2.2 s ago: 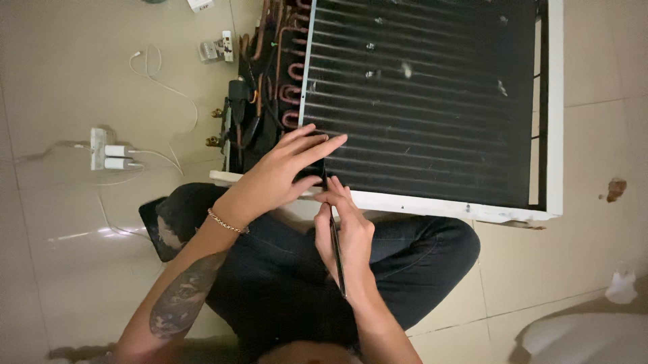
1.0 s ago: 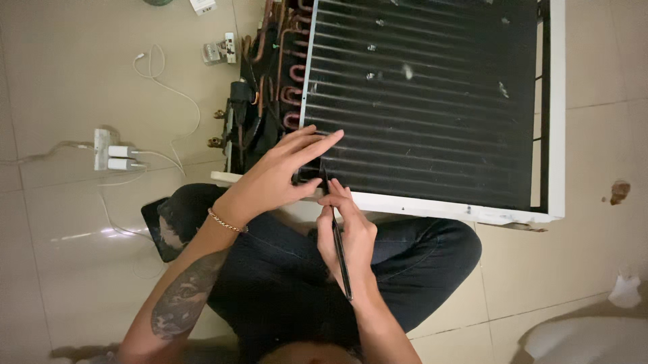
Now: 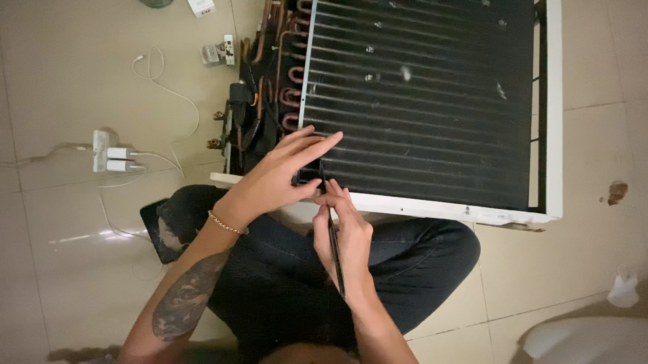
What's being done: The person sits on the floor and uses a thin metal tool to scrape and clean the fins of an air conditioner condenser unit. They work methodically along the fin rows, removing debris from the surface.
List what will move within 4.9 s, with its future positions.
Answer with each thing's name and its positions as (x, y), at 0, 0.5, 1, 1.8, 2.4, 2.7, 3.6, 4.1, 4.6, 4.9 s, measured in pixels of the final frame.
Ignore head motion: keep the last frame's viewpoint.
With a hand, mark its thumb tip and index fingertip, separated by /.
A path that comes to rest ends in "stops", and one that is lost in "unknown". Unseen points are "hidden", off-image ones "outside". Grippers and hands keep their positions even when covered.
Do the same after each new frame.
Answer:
thin dark metal tool: (333, 236) (331, 236) (331, 235) (323, 238) (317, 238) (317, 238) (313, 234) (320, 234) (303, 225) (306, 233)
small black plastic piece: (308, 170) (309, 170) (275, 161) (280, 162) (284, 163) (284, 164) stops
left hand: (321, 182)/(341, 136) (318, 177)/(344, 141) (290, 176)/(299, 124) (299, 173)/(312, 126) (299, 174)/(317, 130) (301, 176)/(319, 134) (298, 174)/(322, 137) (302, 177)/(319, 133) (298, 174)/(321, 139) (300, 174)/(321, 139)
right hand: (325, 206)/(317, 200) (322, 205)/(312, 204) (324, 205)/(312, 201) (317, 207)/(305, 201) (310, 208)/(299, 200) (307, 207)/(298, 201) (303, 206)/(292, 206) (312, 203)/(300, 200) (301, 200)/(296, 193) (299, 206)/(290, 204)

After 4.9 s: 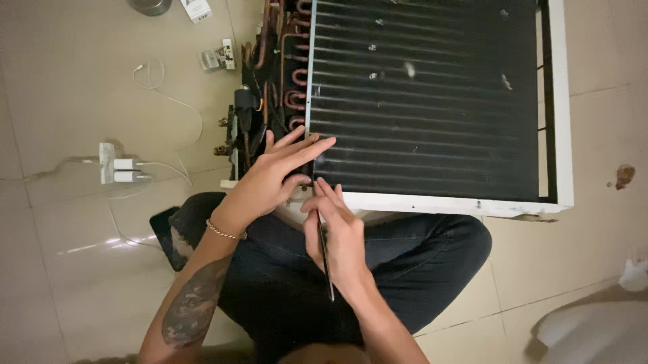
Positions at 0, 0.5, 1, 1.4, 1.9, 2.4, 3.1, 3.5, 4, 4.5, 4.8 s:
thin dark metal tool: (322, 237) (336, 236) (328, 231) (324, 231) (336, 234) (336, 231) (326, 240) (337, 237) (324, 228) (326, 239) (339, 238)
right hand: (313, 210)/(305, 209) (329, 210)/(317, 209) (320, 203)/(309, 199) (316, 206)/(308, 204) (325, 204)/(320, 202) (328, 203)/(318, 201) (317, 212)/(308, 209) (328, 206)/(317, 198) (320, 202)/(311, 191) (316, 208)/(309, 206) (331, 207)/(320, 206)

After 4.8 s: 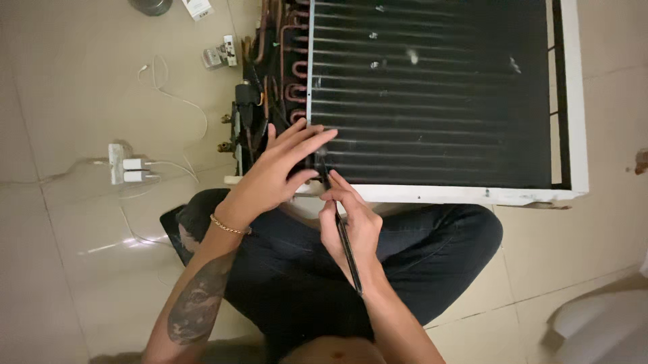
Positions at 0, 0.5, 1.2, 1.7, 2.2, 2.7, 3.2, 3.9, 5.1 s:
thin dark metal tool: (341, 231) (331, 222) (336, 228) (338, 227) (337, 226) (330, 222) (339, 226) (333, 222) (341, 226)
right hand: (332, 200)/(321, 199) (324, 197)/(315, 194) (325, 200)/(319, 195) (329, 200)/(321, 198) (328, 200)/(319, 196) (318, 202)/(313, 203) (330, 197)/(317, 191) (325, 192)/(317, 187) (332, 200)/(322, 197)

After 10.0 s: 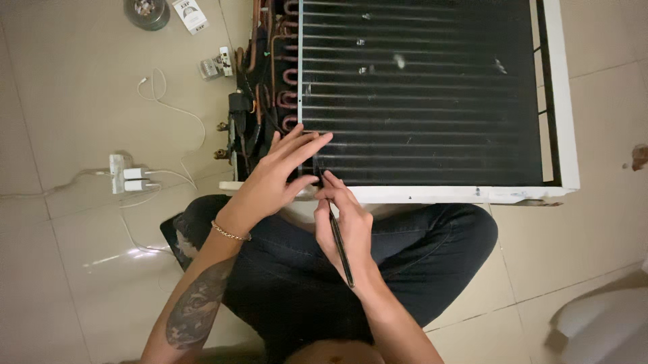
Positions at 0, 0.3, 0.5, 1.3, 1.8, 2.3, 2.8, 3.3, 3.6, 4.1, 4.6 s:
thin dark metal tool: (334, 224) (330, 224) (317, 212) (335, 226) (333, 225) (328, 224) (334, 226) (319, 211) (331, 225) (333, 224) (322, 215)

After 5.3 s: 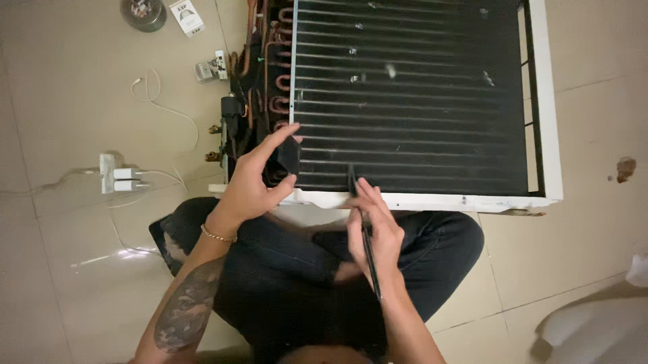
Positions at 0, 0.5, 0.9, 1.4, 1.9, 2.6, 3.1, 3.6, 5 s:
thin dark metal tool: (364, 233) (387, 211) (366, 184) (323, 150) (313, 146) (313, 150) (311, 149) (316, 149) (304, 142)
small black plastic piece: (282, 162) (308, 156) (287, 104) (298, 107) (290, 103) (297, 100) (298, 101) (296, 93) (295, 102)
left hand: (294, 175)/(298, 125) (321, 166)/(335, 116) (298, 118)/(307, 59) (299, 123)/(307, 68) (297, 119)/(307, 62) (300, 114)/(312, 63) (300, 114)/(316, 64) (297, 117)/(303, 56) (294, 115)/(311, 64)
right hand: (354, 208)/(345, 205) (378, 187)/(369, 182) (355, 163)/(350, 154) (313, 131)/(309, 124) (305, 129)/(297, 118) (308, 129)/(307, 106) (304, 127)/(309, 90) (306, 123)/(307, 101) (300, 120)/(304, 97)

